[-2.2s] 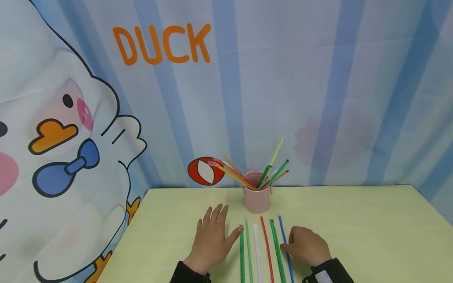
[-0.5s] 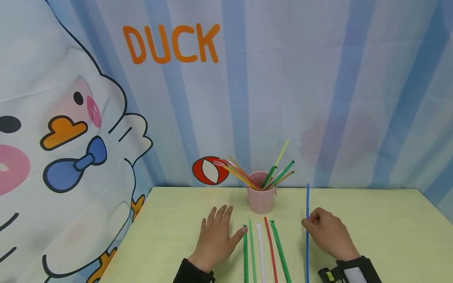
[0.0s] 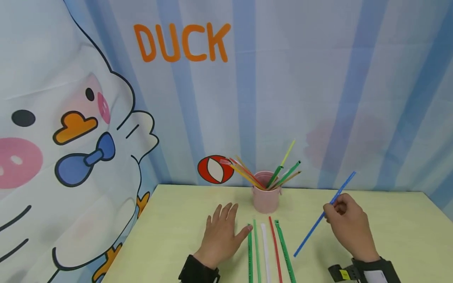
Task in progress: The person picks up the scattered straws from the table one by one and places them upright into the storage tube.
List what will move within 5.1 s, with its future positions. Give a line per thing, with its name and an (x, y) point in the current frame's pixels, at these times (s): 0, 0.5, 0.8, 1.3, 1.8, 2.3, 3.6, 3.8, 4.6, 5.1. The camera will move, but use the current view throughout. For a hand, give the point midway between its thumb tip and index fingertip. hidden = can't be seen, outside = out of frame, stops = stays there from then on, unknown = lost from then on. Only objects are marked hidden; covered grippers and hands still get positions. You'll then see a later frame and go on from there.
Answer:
blue straw: (325, 214) (325, 187) (314, 171) (290, 174) (284, 182) (286, 175) stops
right hand: (319, 199) (317, 180) (307, 167) (286, 171) (279, 181) (278, 185) (289, 209) (288, 210) (287, 213) (287, 214)

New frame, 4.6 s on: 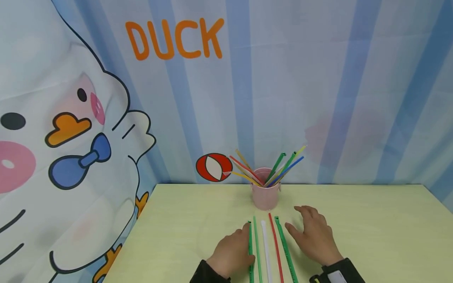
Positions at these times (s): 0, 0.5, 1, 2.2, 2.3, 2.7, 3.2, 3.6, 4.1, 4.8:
green paper-wrapped straw: (251, 254) (247, 254) (246, 251) (246, 230) (243, 221) (235, 185) (236, 170) (242, 171) (246, 174) (248, 175)
left hand: (249, 234) (244, 253) (244, 249) (244, 222) (244, 215) (240, 183) (237, 168) (243, 170) (249, 175) (245, 185)

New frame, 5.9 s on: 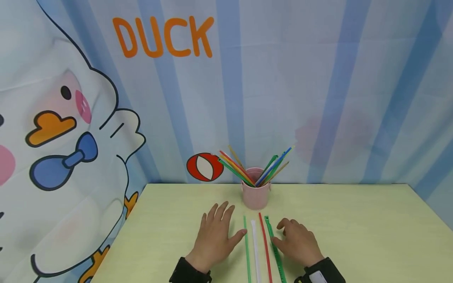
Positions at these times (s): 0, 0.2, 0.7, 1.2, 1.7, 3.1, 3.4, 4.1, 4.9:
green paper-wrapped straw: (275, 250) (275, 250) (276, 251) (277, 251) (279, 250) (302, 234) (304, 224) (305, 194) (290, 159)
right hand: (271, 228) (271, 232) (272, 239) (273, 241) (275, 242) (292, 216) (294, 208) (296, 187) (281, 157)

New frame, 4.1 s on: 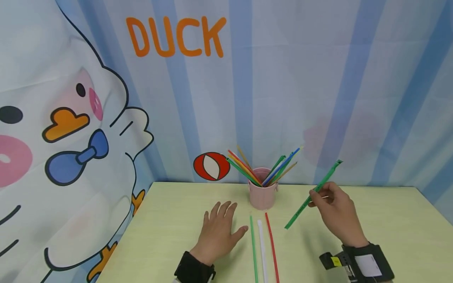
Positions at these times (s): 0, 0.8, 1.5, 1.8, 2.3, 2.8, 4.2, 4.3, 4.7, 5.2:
green paper-wrapped straw: (314, 194) (299, 160) (282, 169) (278, 175) (279, 181) stops
left hand: (241, 210) (241, 210) (240, 210) (241, 211) (241, 212) (241, 211) (244, 212) (247, 216) (253, 240) (248, 241)
right hand: (304, 187) (290, 158) (275, 169) (271, 176) (271, 181) (279, 184) (291, 208) stops

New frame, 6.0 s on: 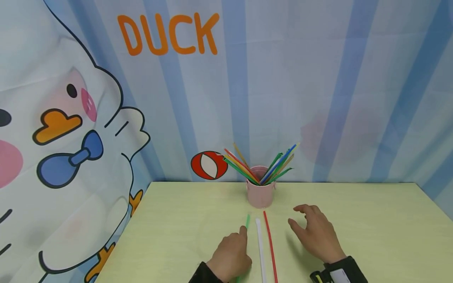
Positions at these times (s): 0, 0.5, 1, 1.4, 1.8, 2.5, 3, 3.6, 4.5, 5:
thin light green straw: (242, 248) (235, 242) (228, 223) (221, 206) (225, 189) (228, 160) (229, 160) (232, 169) (236, 170) (236, 170)
left hand: (243, 241) (238, 232) unknown

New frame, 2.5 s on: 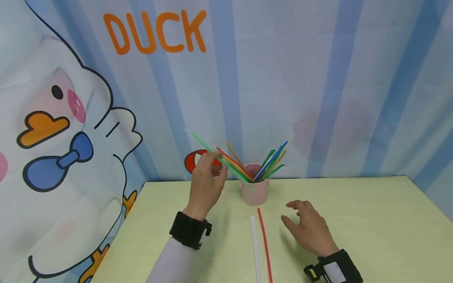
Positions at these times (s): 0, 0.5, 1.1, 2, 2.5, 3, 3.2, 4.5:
thin light green straw: (219, 158) (221, 158) (225, 167) (229, 168) stops
left hand: (225, 159) (226, 157) (236, 170) (235, 183) (231, 197) (232, 205) stops
right hand: (280, 206) (280, 206) (280, 207) (278, 209) (277, 208) (276, 210) (275, 211) (264, 239)

